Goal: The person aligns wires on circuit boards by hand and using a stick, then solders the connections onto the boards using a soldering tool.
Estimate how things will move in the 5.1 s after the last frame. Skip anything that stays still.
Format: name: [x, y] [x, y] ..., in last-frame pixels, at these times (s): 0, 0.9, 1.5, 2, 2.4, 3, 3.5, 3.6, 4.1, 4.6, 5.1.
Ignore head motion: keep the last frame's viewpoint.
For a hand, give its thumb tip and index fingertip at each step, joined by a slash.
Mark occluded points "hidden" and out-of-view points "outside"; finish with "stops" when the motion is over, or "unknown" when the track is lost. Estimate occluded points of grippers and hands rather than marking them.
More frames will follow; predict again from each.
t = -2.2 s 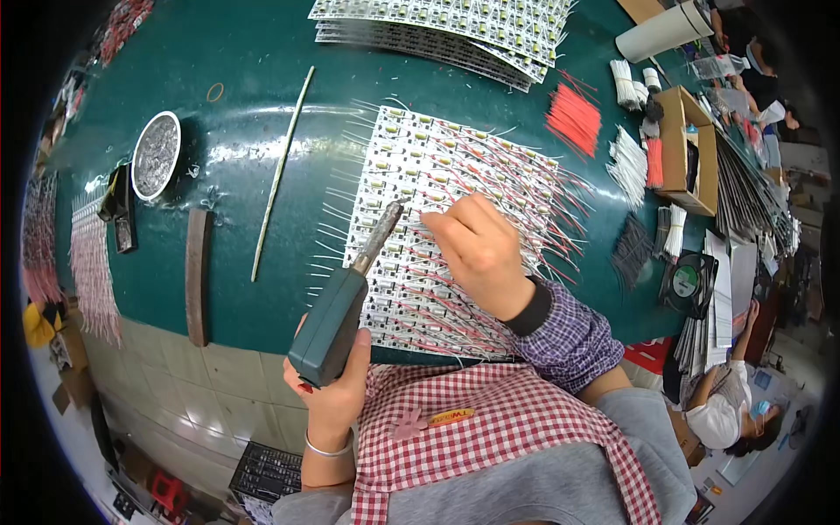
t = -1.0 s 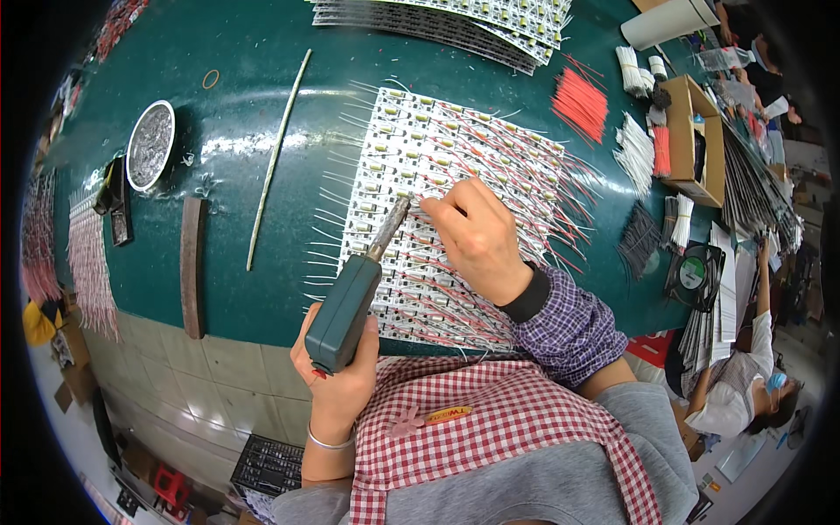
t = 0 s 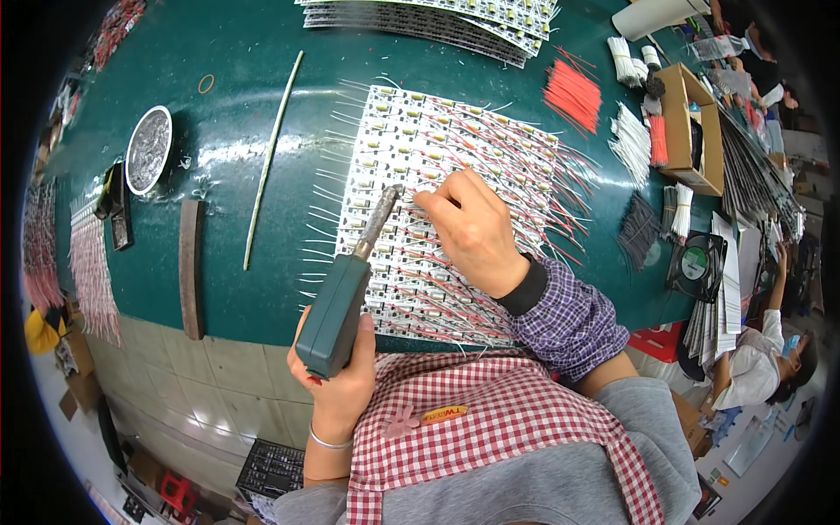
dark green soldering gun: [339, 298] [314, 312] [343, 312] [331, 320] [319, 324] [329, 334] [339, 332] [341, 331] [333, 336] [326, 344] [324, 351]
left hand: [366, 323]/[351, 312] [340, 330]/[320, 311] [367, 335]/[350, 325] [364, 341]/[345, 328] [346, 344]/[325, 323] [354, 353]/[330, 330] [360, 349]/[346, 339] [361, 349]/[347, 340] [357, 352]/[341, 340] [354, 357]/[334, 343] [352, 364]/[327, 346]
right hand: [439, 211]/[424, 201] [462, 239]/[447, 229] [436, 231]/[419, 221] [429, 226]/[418, 219] [437, 231]/[422, 221] [425, 243]/[414, 238] [425, 243]/[415, 238] [425, 243]/[415, 238] [427, 241]/[416, 237] [455, 250]/[445, 242] [428, 268]/[416, 262]

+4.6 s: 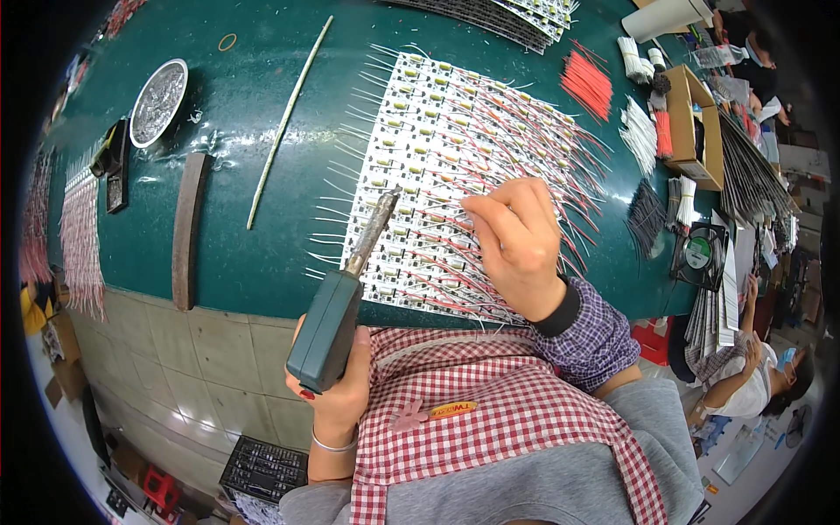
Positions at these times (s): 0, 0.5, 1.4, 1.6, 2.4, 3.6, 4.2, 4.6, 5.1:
dark green soldering gun: [332, 315] [329, 324] [348, 327] [343, 332] [340, 329] [337, 344] [339, 344] [322, 352] [328, 359]
left hand: [363, 331]/[341, 314] [360, 340]/[333, 319] [371, 343]/[362, 332] [365, 345]/[353, 333] [366, 344]/[350, 332] [360, 360]/[343, 343] [365, 364]/[354, 352] [346, 365]/[328, 348] [360, 372]/[336, 356]
right hand: [480, 214]/[473, 201] [450, 233]/[441, 223] [441, 230]/[432, 222] [441, 230]/[432, 223] [440, 229]/[433, 223] [436, 247]/[429, 242] [436, 244]/[429, 237] [437, 248]/[429, 241] [436, 266]/[427, 260]

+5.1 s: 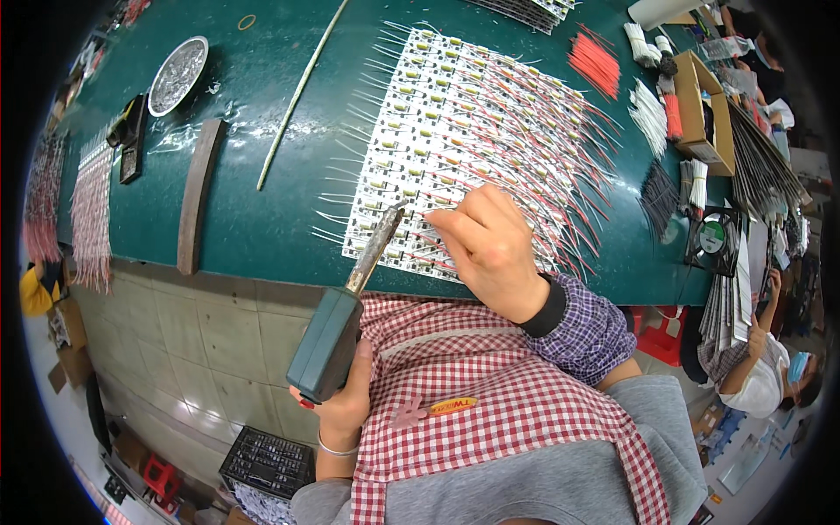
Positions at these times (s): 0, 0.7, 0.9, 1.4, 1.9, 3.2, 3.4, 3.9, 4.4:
dark green soldering gun: [331, 328] [350, 326] [352, 326] [332, 333] [347, 327] [295, 309] [272, 304] [266, 252] [266, 250]
small bunch of white wires: hidden hidden hidden hidden hidden hidden hidden [655, 125] [638, 110]
left hand: [363, 343]/[340, 326] [367, 346]/[357, 333] [369, 347]/[360, 337] [361, 349]/[342, 332] [370, 346]/[357, 333] [340, 319]/[316, 302] [323, 314]/[315, 296] [314, 263]/[303, 244] [320, 260]/[310, 240]
right hand: [446, 231]/[437, 222] [440, 230]/[434, 222] [440, 231]/[433, 223] [440, 231]/[440, 231] [438, 229]/[434, 224] [521, 249]/[521, 245] [559, 254]/[561, 252] [656, 158]/[661, 157] [631, 123]/[632, 119]

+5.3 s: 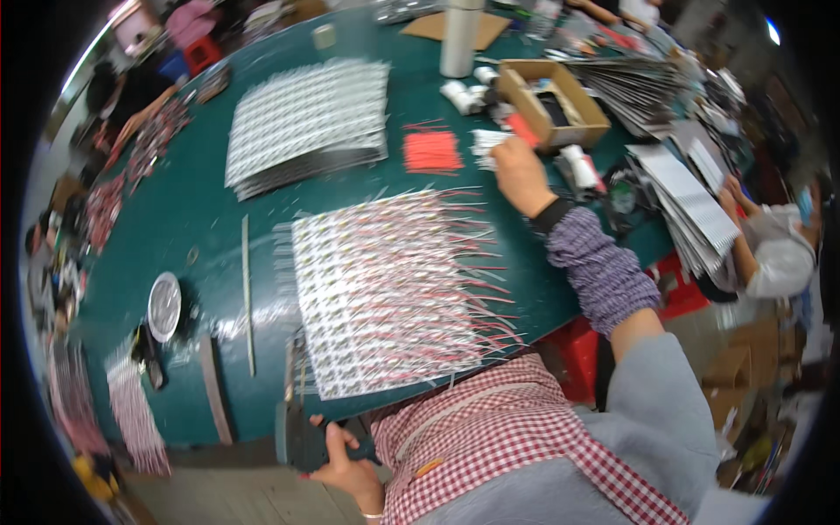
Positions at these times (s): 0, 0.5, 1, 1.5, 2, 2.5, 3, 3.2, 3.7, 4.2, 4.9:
dark green soldering gun: [297, 423] [310, 428] [329, 467] [353, 466] [361, 463] [359, 481] [360, 479] [357, 480] [364, 475] [373, 469] [352, 491]
small bunch of white wires: [492, 156] [411, 260] [362, 366] [360, 371] [363, 371] [364, 372] [373, 371] [402, 365] [361, 386] stops
left hand: [332, 426]/[317, 416] [347, 441]/[316, 420] [364, 469]/[332, 459] [378, 470]/[356, 464] [385, 465]/[369, 461] [383, 471]/[366, 466] [385, 475]/[360, 468] [383, 477]/[355, 472] [388, 472]/[368, 470] [391, 471]/[378, 469] [375, 480]/[352, 474]
right hand: [499, 163]/[494, 157] [436, 257]/[420, 253] [384, 363]/[373, 362] [385, 365]/[374, 363] [388, 367]/[374, 366] [387, 370]/[375, 366] [400, 364]/[382, 363] [430, 360]/[414, 358] [382, 379]/[371, 380] [381, 378]/[370, 379] [387, 376]/[377, 374]

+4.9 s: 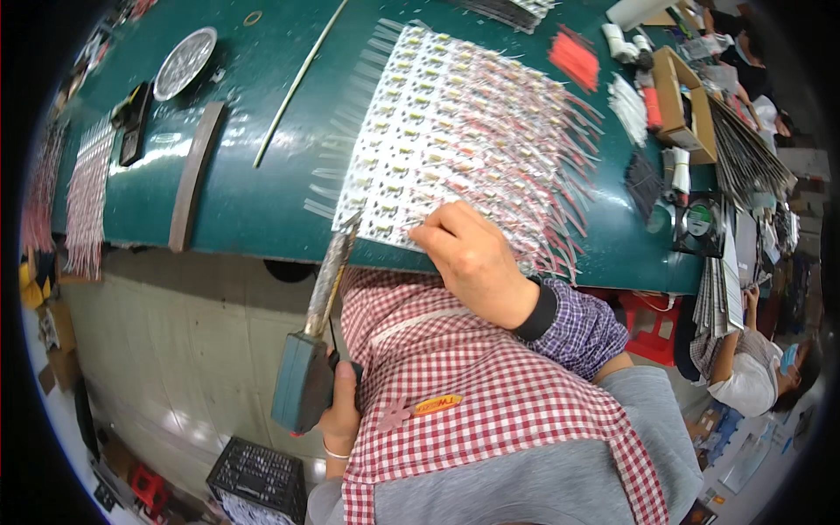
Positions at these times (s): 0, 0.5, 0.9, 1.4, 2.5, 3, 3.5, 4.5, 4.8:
dark green soldering gun: [304, 367] [287, 323] [275, 309] [263, 247] [259, 252] [272, 255] [272, 242] [130, 165] [182, 54]
small bunch of white wires: [409, 236] [628, 130] hidden hidden hidden hidden hidden hidden hidden
left hand: [337, 362]/[313, 345] [321, 324]/[303, 304] [310, 317]/[289, 292] [316, 264]/[299, 246] [314, 289]/[301, 263] [333, 278]/[309, 248] [318, 251]/[297, 224] [181, 186]/[153, 157] [203, 89]/[217, 69]
right hand: [429, 239]/[421, 231] [631, 140]/[632, 133] [647, 177]/[653, 162] [632, 195]/[640, 193] [631, 195]/[636, 192] [640, 192]/[645, 189] [646, 193]/[647, 182] [617, 163]/[618, 160] [503, 73]/[487, 58]

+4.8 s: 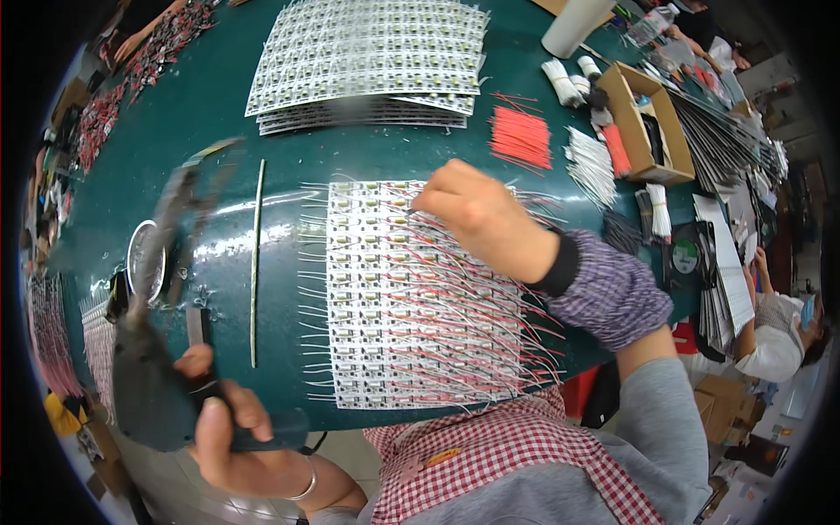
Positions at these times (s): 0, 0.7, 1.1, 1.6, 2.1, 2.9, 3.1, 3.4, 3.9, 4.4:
dark green soldering gun: [155, 361] [320, 286] [329, 277] [316, 299] [312, 307] [329, 303] [332, 303] [320, 313] [316, 329] [331, 324]
small bunch of black wires: hidden [388, 193] [406, 194] [407, 194] [392, 193] [408, 212] [408, 212] [407, 211] [388, 220] [406, 230]
left hand: [195, 399]/[187, 348] [350, 314]/[320, 287] [352, 299]/[333, 289] [345, 317]/[325, 303] [349, 329]/[313, 303] [353, 325]/[335, 312] [353, 325]/[338, 312] [348, 330]/[327, 315] [349, 345]/[325, 330] [354, 345]/[336, 331]
right hand: [444, 212]/[421, 204] [415, 214]/[399, 196] [419, 216]/[394, 191] [417, 216]/[395, 195] [415, 215]/[402, 193] [415, 234]/[394, 211] [414, 233]/[394, 210] [413, 232]/[398, 211] [416, 240]/[397, 217] [415, 250]/[394, 227]

